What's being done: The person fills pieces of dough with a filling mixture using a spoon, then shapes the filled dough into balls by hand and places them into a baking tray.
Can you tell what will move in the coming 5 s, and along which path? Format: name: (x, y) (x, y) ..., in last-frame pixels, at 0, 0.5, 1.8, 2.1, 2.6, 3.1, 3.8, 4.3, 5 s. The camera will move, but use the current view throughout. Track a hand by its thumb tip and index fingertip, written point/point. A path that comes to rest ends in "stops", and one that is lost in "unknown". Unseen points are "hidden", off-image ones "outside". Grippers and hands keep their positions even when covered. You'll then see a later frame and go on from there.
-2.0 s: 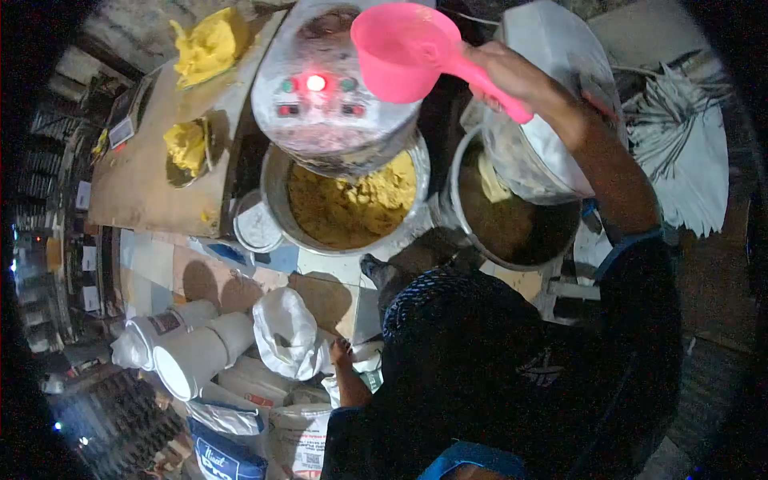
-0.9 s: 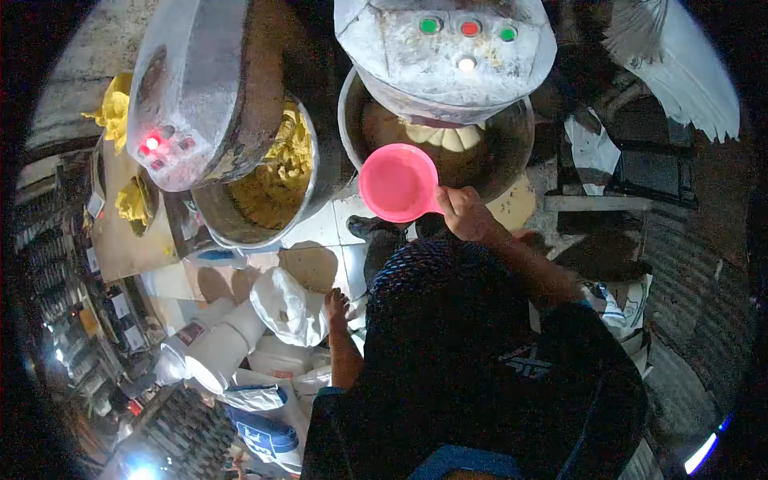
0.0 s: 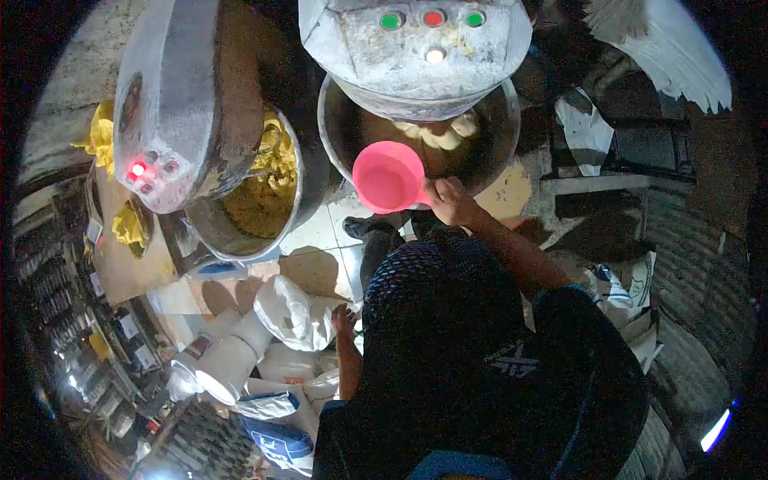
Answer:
pink plastic water scoop: (390, 178) (387, 181) (383, 185) (382, 185) (380, 186) (379, 186) (377, 187) (211, 106) (103, 126)
left hand: (341, 305)/(342, 303) (339, 306)/(339, 305) (340, 307)/(341, 305) (342, 307)/(342, 305) (340, 305)/(340, 303) (339, 305)/(339, 303) (350, 310)/(351, 305) (343, 326)/(345, 323) (296, 358)/(300, 358)
right hand: (433, 201)/(424, 181) (427, 196)/(421, 183) (426, 204)/(417, 189) (428, 203)/(417, 187) (425, 203)/(416, 187) (422, 200)/(415, 187) (394, 184)/(404, 189) (197, 119)/(236, 113) (89, 121)/(103, 121)

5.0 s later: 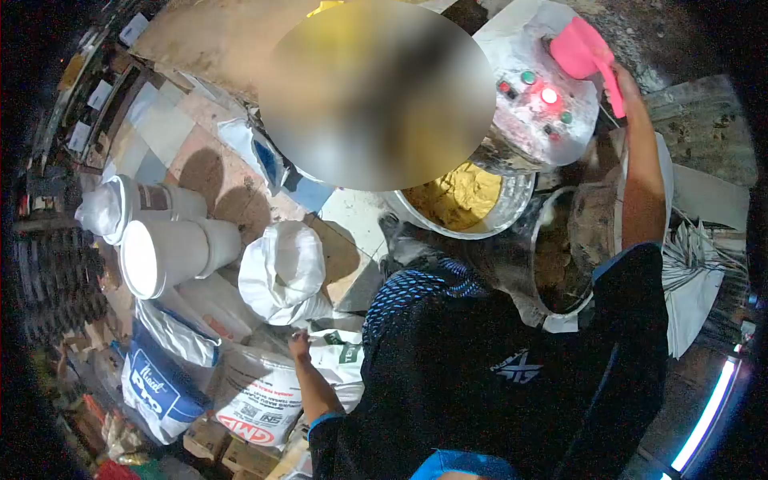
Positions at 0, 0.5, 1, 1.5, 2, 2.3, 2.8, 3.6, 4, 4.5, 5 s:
pink plastic water scoop: (582, 52) (549, 23) (549, 23) hidden hidden hidden hidden hidden hidden hidden hidden
left hand: (304, 328)/(306, 331) (273, 272)/(273, 270) (169, 235)/(172, 234) (96, 139)/(96, 138) (113, 157)/(116, 158) (101, 155)/(104, 157) (43, 161)/(43, 166) unknown
right hand: (610, 59)/(602, 70) outside (140, 63)/(143, 63) (127, 68)/(128, 65) (87, 70)/(88, 69) (80, 85)/(79, 85) (68, 89)/(69, 88) unknown

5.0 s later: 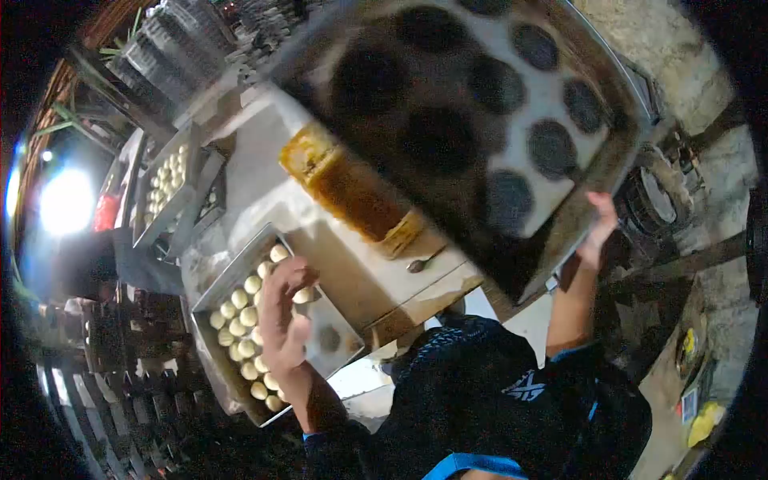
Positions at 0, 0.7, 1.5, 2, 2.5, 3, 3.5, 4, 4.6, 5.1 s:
metal baking tray with dark round marks: (474, 126) (554, 140) stops
pale dough ball: hidden hidden (400, 442) (402, 394) (401, 305) (365, 303) (362, 304) (377, 267) (375, 305) (389, 387)
metal spoon: (425, 260) (425, 260) (425, 260) (425, 260) (433, 260) (394, 191) (411, 216) (408, 237) (411, 266) (422, 262)
left hand: (297, 317)/(292, 275) (304, 300)/(301, 313) (418, 439)/(380, 424) (405, 398)/(411, 383) (381, 313)/(392, 302) (352, 311)/(362, 295) (354, 311)/(350, 302) (359, 277)/(366, 257) (364, 314)/(363, 298) (413, 382)/(381, 377)
right hand: (594, 195)/(586, 192) (596, 179)/(594, 181) (423, 442)/(396, 437) (395, 371)/(394, 367) (445, 258)/(440, 249) (406, 173)/(395, 177) (409, 194)/(405, 203) (420, 212)/(408, 217) (423, 263)/(413, 259) (403, 394)/(396, 381)

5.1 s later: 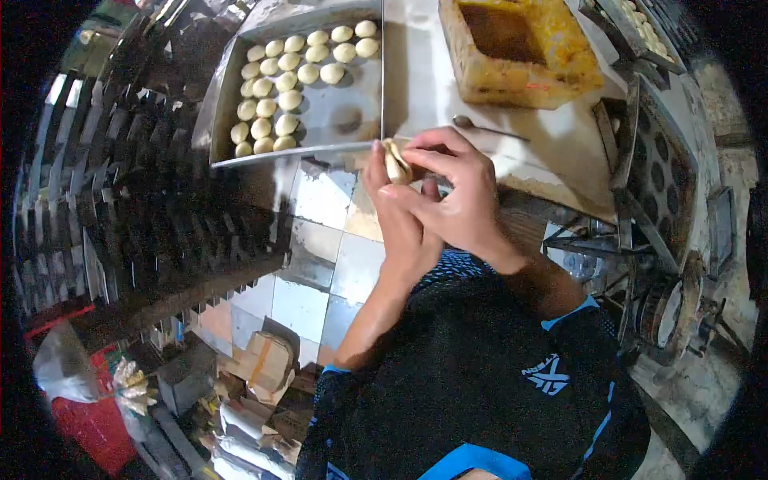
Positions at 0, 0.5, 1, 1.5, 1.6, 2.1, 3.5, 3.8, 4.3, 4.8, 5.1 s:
pale dough ball: (395, 162) (343, 319) (508, 269) (666, 219) (671, 215) (663, 233) (656, 220) (690, 190) (675, 171) (667, 199) (644, 272)
left hand: (421, 182)/(392, 150) (332, 332)/(345, 292) (522, 287)/(512, 240) (670, 228)/(661, 194) (672, 225)/(665, 196) (666, 248)/(655, 201) (648, 223)/(650, 199) (679, 192)/(692, 174) (678, 178)/(674, 159) (672, 206)/(664, 182) (646, 283)/(642, 252)
right hand: (405, 177)/(411, 157) (359, 324)/(365, 317) (538, 268)/(538, 237) (672, 224)/(675, 200) (678, 225)/(680, 202) (675, 240)/(676, 231) (674, 252)/(673, 222) (703, 210)/(693, 192) (686, 203)/(676, 184) (660, 209)/(662, 206) (664, 247)/(663, 245)

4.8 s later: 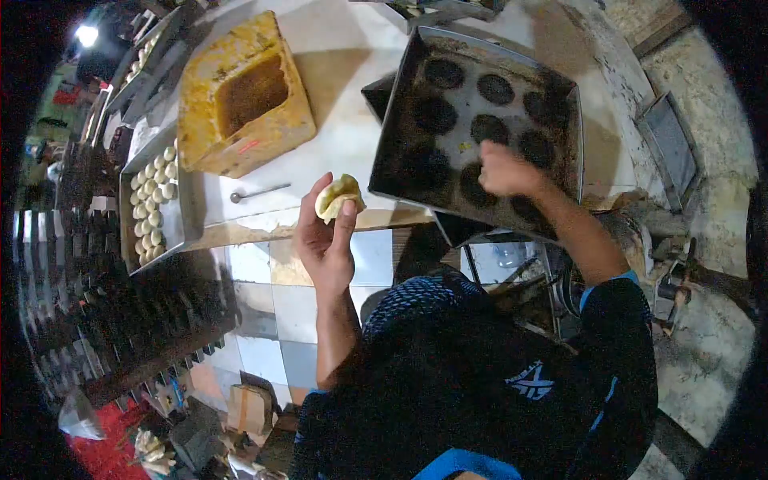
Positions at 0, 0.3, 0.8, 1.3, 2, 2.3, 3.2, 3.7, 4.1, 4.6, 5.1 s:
pale dough ball: (340, 198) (272, 319) (239, 412) (231, 396) (239, 339) (236, 360) (253, 333) (332, 251) (341, 246) (257, 375) (233, 404)
left hand: (348, 204)/(330, 178) (275, 332)/(259, 298) (241, 418)/(233, 399) (242, 395)/(231, 375) (229, 347)/(227, 320) (227, 368)/(223, 341) (235, 339)/(244, 318) (310, 256)/(321, 229) (320, 251)/(330, 221) (251, 380)/(248, 356) (235, 401)/(230, 387)
right hand: (487, 176)/(493, 170) (380, 260)/(386, 256) (256, 432)/(225, 408) (248, 404)/(214, 389) (274, 317)/(269, 311) (274, 337)/(265, 328) (315, 347)/(295, 333) (515, 170)/(506, 139) (508, 193)/(511, 176) (305, 351)/(301, 340) (242, 407)/(230, 401)

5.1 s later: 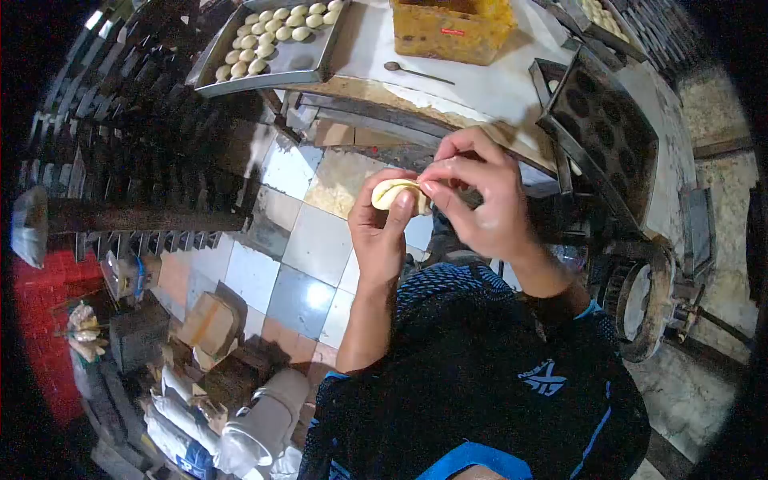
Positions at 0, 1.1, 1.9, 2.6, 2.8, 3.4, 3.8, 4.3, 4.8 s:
pale dough ball: (400, 196) (477, 24) (384, 168) (405, 153) (462, 91) (555, 49) (502, 50) hidden hidden
left hand: (406, 193)/(402, 174) (485, 34)/(466, 0) (400, 178)/(387, 152) (413, 167)/(398, 126) (448, 97)/(453, 81) (593, 69)/(535, 10) (498, 84)/(485, 84) (439, 72)/(443, 55) (338, 40)/(335, 34)
right hand: (432, 197)/(428, 175) (493, 33)/(491, 13) (406, 173)/(406, 146) (434, 174)/(430, 137) (485, 109)/(485, 80) (564, 64)/(568, 45) (519, 60)/(514, 48) (490, 76)/(497, 63) (484, 66)/(487, 67)

